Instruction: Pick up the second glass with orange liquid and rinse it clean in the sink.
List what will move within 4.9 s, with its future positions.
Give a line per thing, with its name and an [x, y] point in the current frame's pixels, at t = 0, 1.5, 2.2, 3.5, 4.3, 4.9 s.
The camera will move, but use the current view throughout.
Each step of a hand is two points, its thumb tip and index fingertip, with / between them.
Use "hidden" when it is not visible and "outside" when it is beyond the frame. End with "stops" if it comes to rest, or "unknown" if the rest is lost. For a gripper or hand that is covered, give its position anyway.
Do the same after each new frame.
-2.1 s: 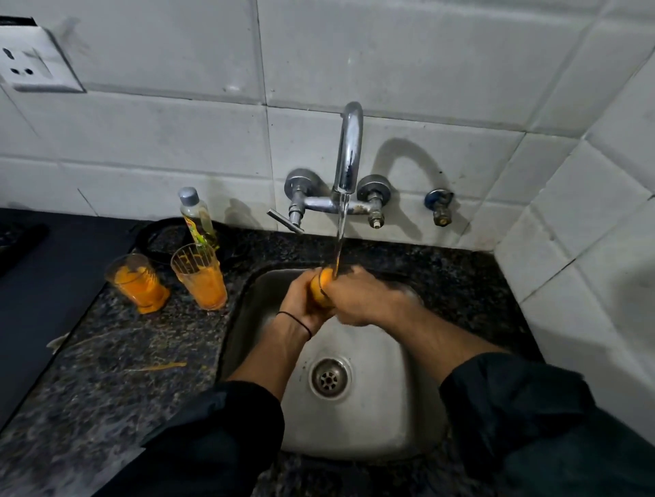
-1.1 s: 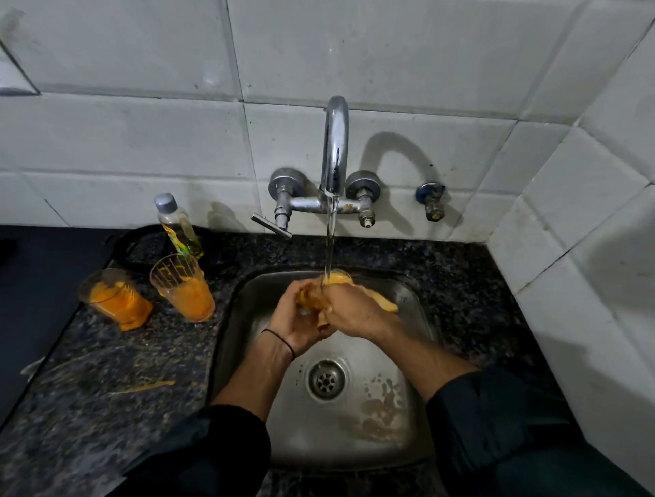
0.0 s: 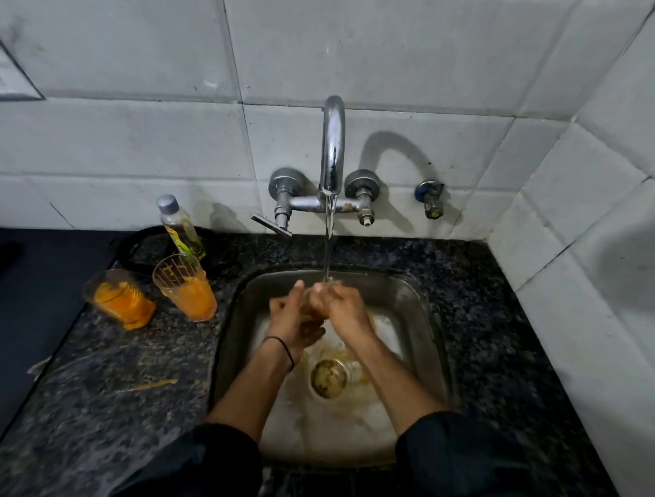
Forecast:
clear drinking glass: [316, 300] [310, 284] [313, 289] [310, 292] [320, 290] [314, 302]
left hand: [305, 286]/[305, 297] [309, 275]/[311, 273] [303, 278]/[320, 278] [305, 279]/[323, 292] [324, 287]/[305, 265] [304, 284]/[327, 289]
right hand: [318, 285]/[311, 294] [323, 272]/[315, 275] [307, 303]/[302, 292] [323, 315]/[308, 297] [341, 285]/[317, 293] [302, 298]/[305, 301]

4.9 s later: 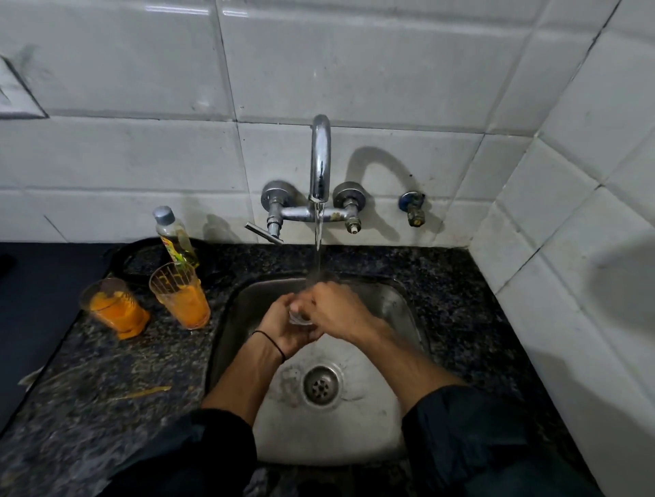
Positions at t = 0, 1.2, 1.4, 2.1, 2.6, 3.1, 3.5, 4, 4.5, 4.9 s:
clear drinking glass: [305, 306] [299, 294] [309, 294] [313, 290] [316, 289] [315, 292] [309, 297] [315, 300] [321, 299] [319, 303]
left hand: [295, 290]/[317, 295] [295, 277]/[317, 284] [300, 279]/[324, 287] [324, 301]/[312, 264] [295, 279]/[304, 281] [300, 263]/[311, 272] [286, 264]/[313, 279] [303, 275]/[321, 281] [317, 275]/[316, 269] [311, 280]/[319, 274]
right hand: [294, 303]/[296, 306] [319, 311]/[296, 288] [314, 310]/[297, 289] [330, 278]/[322, 286] [295, 270]/[307, 275] [307, 255]/[316, 257] [302, 266]/[312, 258] [307, 267]/[316, 269] [337, 260]/[325, 269] [322, 261]/[321, 269]

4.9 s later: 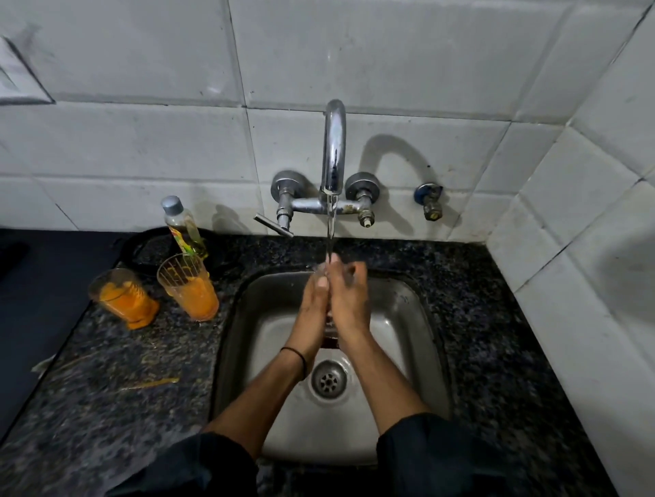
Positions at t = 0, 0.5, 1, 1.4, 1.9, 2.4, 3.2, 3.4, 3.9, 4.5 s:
clear drinking glass: [330, 299] [333, 293] [322, 303] [323, 284] [317, 284] [324, 279] [330, 285] [320, 291] [318, 279] [320, 284]
left hand: [322, 275]/[330, 268] [327, 272]/[321, 251] [323, 278]/[337, 279] [324, 269]/[339, 280] [308, 274]/[328, 273] [312, 278]/[327, 280] [326, 269]/[319, 265] [304, 278]/[328, 284] [310, 269]/[332, 271] [312, 274]/[337, 283]
right hand: [334, 256]/[333, 264] [349, 248]/[334, 258] [309, 273]/[315, 280] [316, 289]/[322, 297] [315, 302]/[316, 297] [311, 292]/[313, 283] [343, 266]/[327, 274] [313, 288]/[309, 295] [323, 297]/[311, 285] [320, 295]/[310, 285]

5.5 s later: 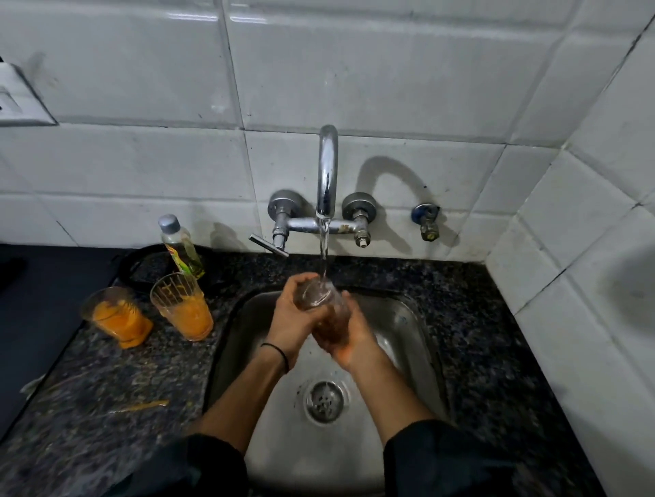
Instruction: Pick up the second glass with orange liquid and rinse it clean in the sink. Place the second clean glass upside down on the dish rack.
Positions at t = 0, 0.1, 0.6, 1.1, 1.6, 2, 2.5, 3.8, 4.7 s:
clear drinking glass: [323, 304] [321, 311] [316, 313] [313, 290] [317, 294] [309, 333] [311, 345] outside outside
left hand: [330, 311]/[318, 281] [318, 298]/[315, 291] [306, 313]/[322, 315] [286, 245]/[278, 215] [340, 307]/[322, 273] [329, 340]/[308, 300] [334, 361]/[313, 312] outside outside
right hand: [340, 290]/[319, 302] [331, 292]/[324, 300] [299, 306]/[306, 310] [300, 288]/[308, 295] [337, 293]/[316, 297] [334, 353]/[323, 349] [287, 381]/[308, 330] outside outside

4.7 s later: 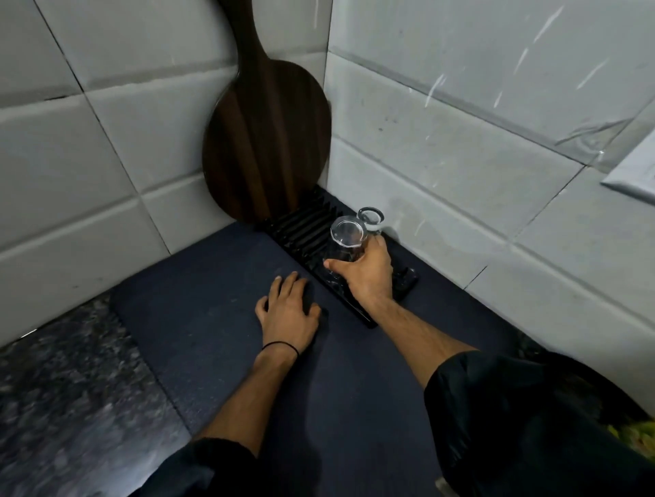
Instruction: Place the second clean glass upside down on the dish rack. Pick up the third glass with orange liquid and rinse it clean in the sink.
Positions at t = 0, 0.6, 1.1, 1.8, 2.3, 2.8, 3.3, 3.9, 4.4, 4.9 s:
left hand: [314, 301]/[305, 276] [314, 302]/[306, 276] [353, 337]/[359, 324] outside outside outside outside outside outside outside
right hand: [322, 262]/[348, 243] [324, 264]/[358, 250] [400, 330]/[415, 321] outside outside outside outside outside outside outside

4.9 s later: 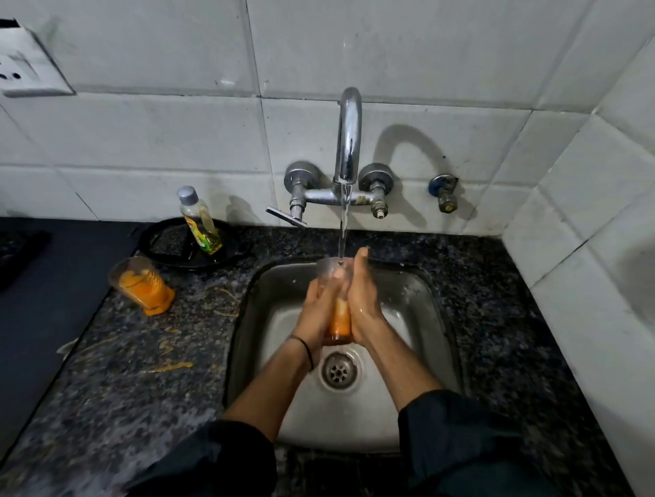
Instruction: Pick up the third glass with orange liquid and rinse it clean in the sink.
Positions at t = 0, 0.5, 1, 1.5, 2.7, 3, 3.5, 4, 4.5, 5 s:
ribbed drinking glass: [337, 302] [336, 291] [338, 288] [337, 283] [324, 284] [326, 298] [325, 283] [327, 281] [327, 285] [330, 277]
left hand: [338, 269]/[338, 270] [326, 279]/[357, 295] [334, 283]/[355, 295] [331, 275]/[346, 282] [318, 273]/[303, 255] [305, 280]/[318, 300] [311, 273]/[333, 285] [316, 272]/[336, 274] [314, 269]/[334, 281] [336, 271]/[319, 254]
right hand: [362, 249]/[333, 263] [363, 241]/[344, 256] [351, 236]/[343, 256] [325, 281]/[329, 285] [356, 269]/[322, 277] [318, 297]/[313, 306] [333, 302]/[319, 297] [318, 290]/[313, 285] [334, 306]/[321, 298] [357, 281]/[330, 285]

